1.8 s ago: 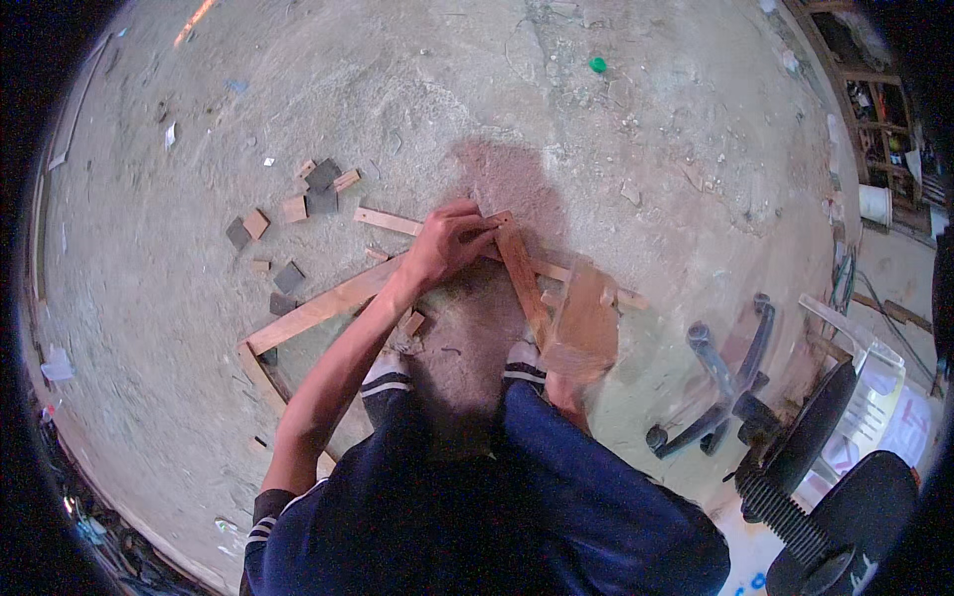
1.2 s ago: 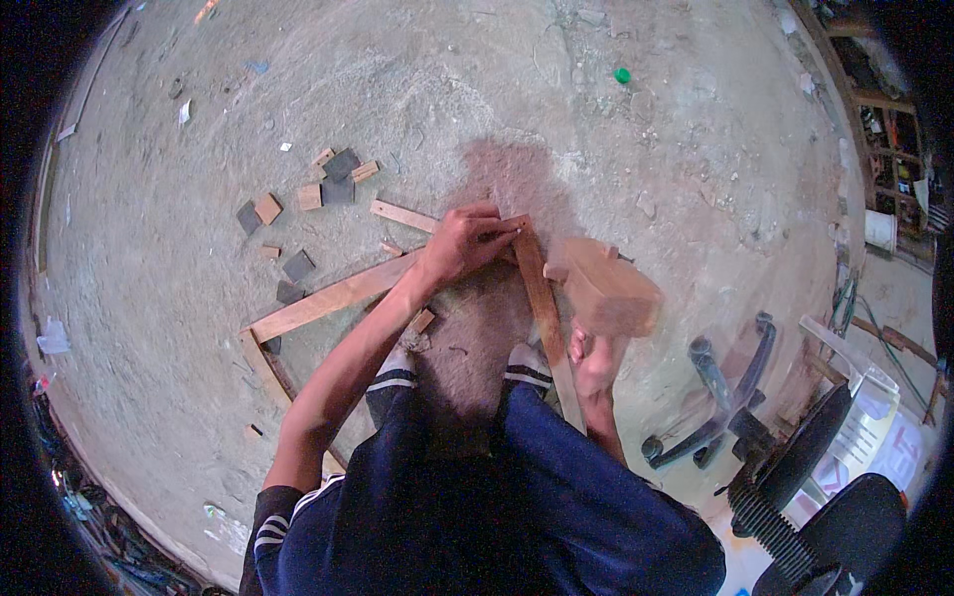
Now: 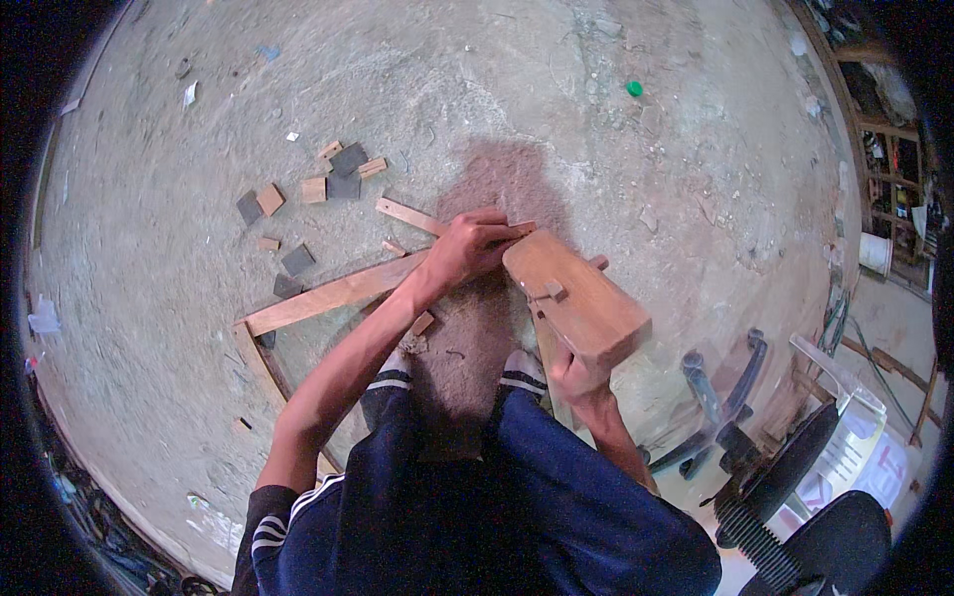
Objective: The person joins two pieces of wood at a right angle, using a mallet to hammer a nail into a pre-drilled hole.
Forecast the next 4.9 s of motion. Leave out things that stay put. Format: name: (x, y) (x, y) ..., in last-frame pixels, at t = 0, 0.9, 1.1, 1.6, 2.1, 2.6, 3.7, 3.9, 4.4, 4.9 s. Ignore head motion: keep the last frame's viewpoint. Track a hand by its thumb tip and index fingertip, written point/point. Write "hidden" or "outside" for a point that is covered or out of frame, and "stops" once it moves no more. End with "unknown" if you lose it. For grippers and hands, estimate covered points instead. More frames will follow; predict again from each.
wooden mallet: (575, 298) (622, 288) (594, 287) (587, 274) (580, 274) (585, 268) (611, 287) (619, 288) (593, 287) (608, 286)
right hand: (558, 332)/(553, 316) (602, 319)/(597, 302) (579, 320)/(576, 301) (583, 311)/(575, 293) (571, 317)/(565, 293) (570, 304)/(565, 282) (586, 320)/(584, 296) (595, 318)/(592, 295) (571, 312)/(568, 293) (594, 313)/(594, 293)

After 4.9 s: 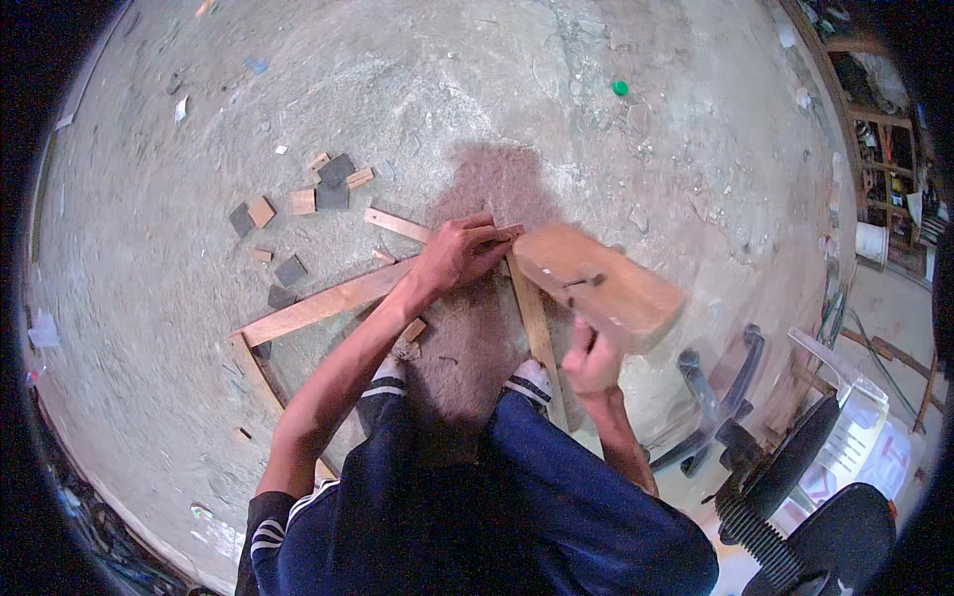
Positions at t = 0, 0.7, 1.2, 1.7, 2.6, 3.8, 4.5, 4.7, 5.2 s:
wooden mallet: (596, 288) (575, 282) (568, 285) (556, 285) (569, 286) (599, 305) (576, 282) (590, 307) (589, 284)
right hand: (583, 315)/(583, 295) (550, 321)/(549, 302) (544, 329)/(544, 299) (543, 324)/(542, 301) (540, 327)/(538, 314) (564, 330)/(562, 313) (553, 319)/(551, 304) (555, 339)/(560, 319) (564, 318)/(560, 303)

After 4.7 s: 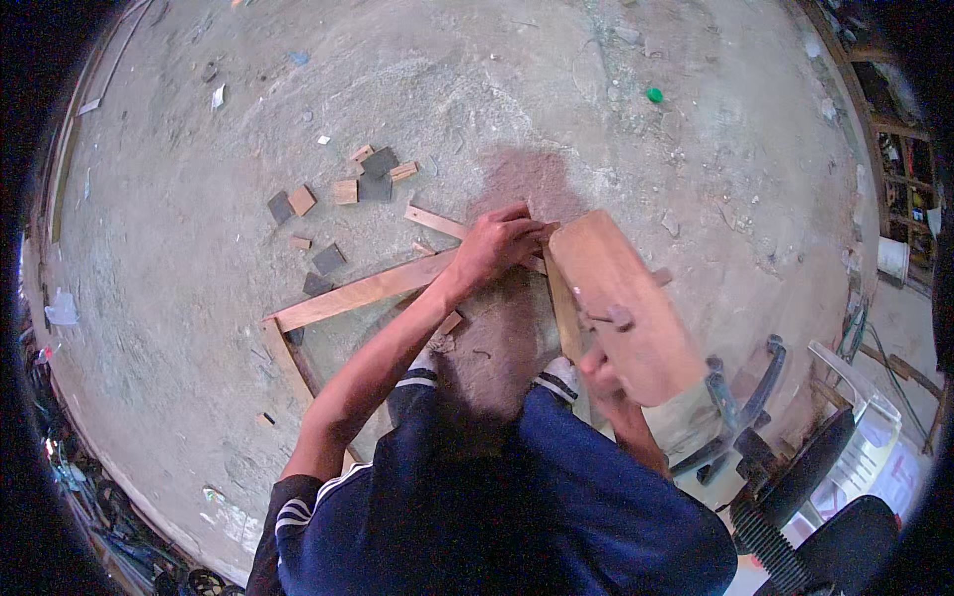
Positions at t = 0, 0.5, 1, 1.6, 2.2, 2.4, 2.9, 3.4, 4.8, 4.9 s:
wooden mallet: (623, 307) (621, 285) (636, 310) (656, 306) (610, 281) (652, 299) (652, 314) (640, 308) (696, 255) (696, 255)
thin wooden slat with drilled hole: (444, 225) (444, 225) (444, 225) (444, 225) (444, 225) (444, 225) (444, 225) (444, 225) (594, 287) (591, 285)
right hand: (588, 337)/(593, 318) (597, 316)/(593, 302) (602, 332)/(599, 314) (617, 333)/(615, 338) (585, 308)/(586, 291) (612, 322)/(618, 300) (618, 334)/(606, 321) (604, 310)/(596, 306) (617, 305)/(625, 286) (610, 308)/(617, 289)

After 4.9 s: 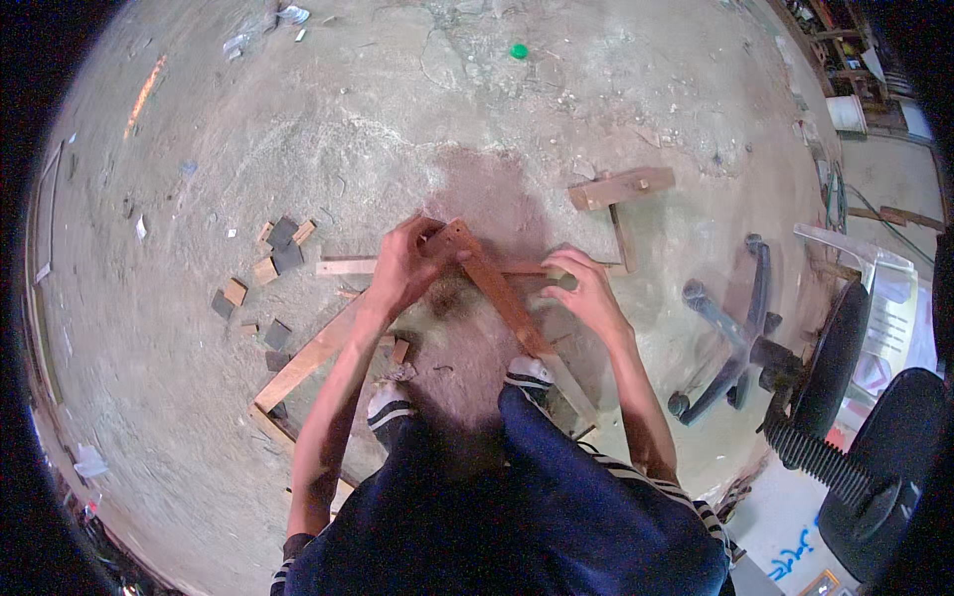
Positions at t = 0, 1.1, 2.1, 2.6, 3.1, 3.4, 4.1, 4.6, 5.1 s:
wooden mallet: (620, 192) (620, 192) (726, 166) (657, 207) (482, 255) (470, 249) (489, 254) (508, 271) (486, 254)
thin wooden slat with drilled hole: (514, 267) (488, 192) (502, 180) stops
left hand: (465, 254)/(445, 230) (449, 244)/(452, 231) (456, 238)/(450, 227) (455, 238)/(454, 225) (454, 240)/(456, 227) stops
right hand: (555, 278)/(555, 257) (623, 227)/(636, 220) (717, 164)/(714, 161) (670, 238)/(667, 250) (527, 293)/(530, 266) (518, 287)/(517, 267) (530, 298)/(528, 280) (527, 305)/(524, 282) (516, 295)/(514, 277)

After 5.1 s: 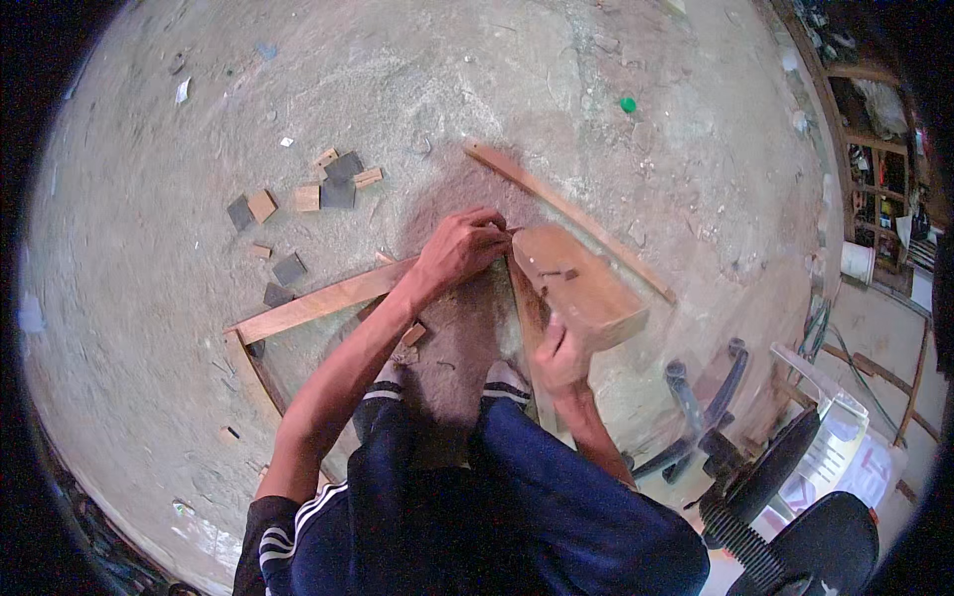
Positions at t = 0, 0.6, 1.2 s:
wooden mallet: (578, 288) (600, 318) (602, 294)
right hand: (551, 323)/(553, 306) (561, 325)/(564, 302) (566, 321)/(572, 299)

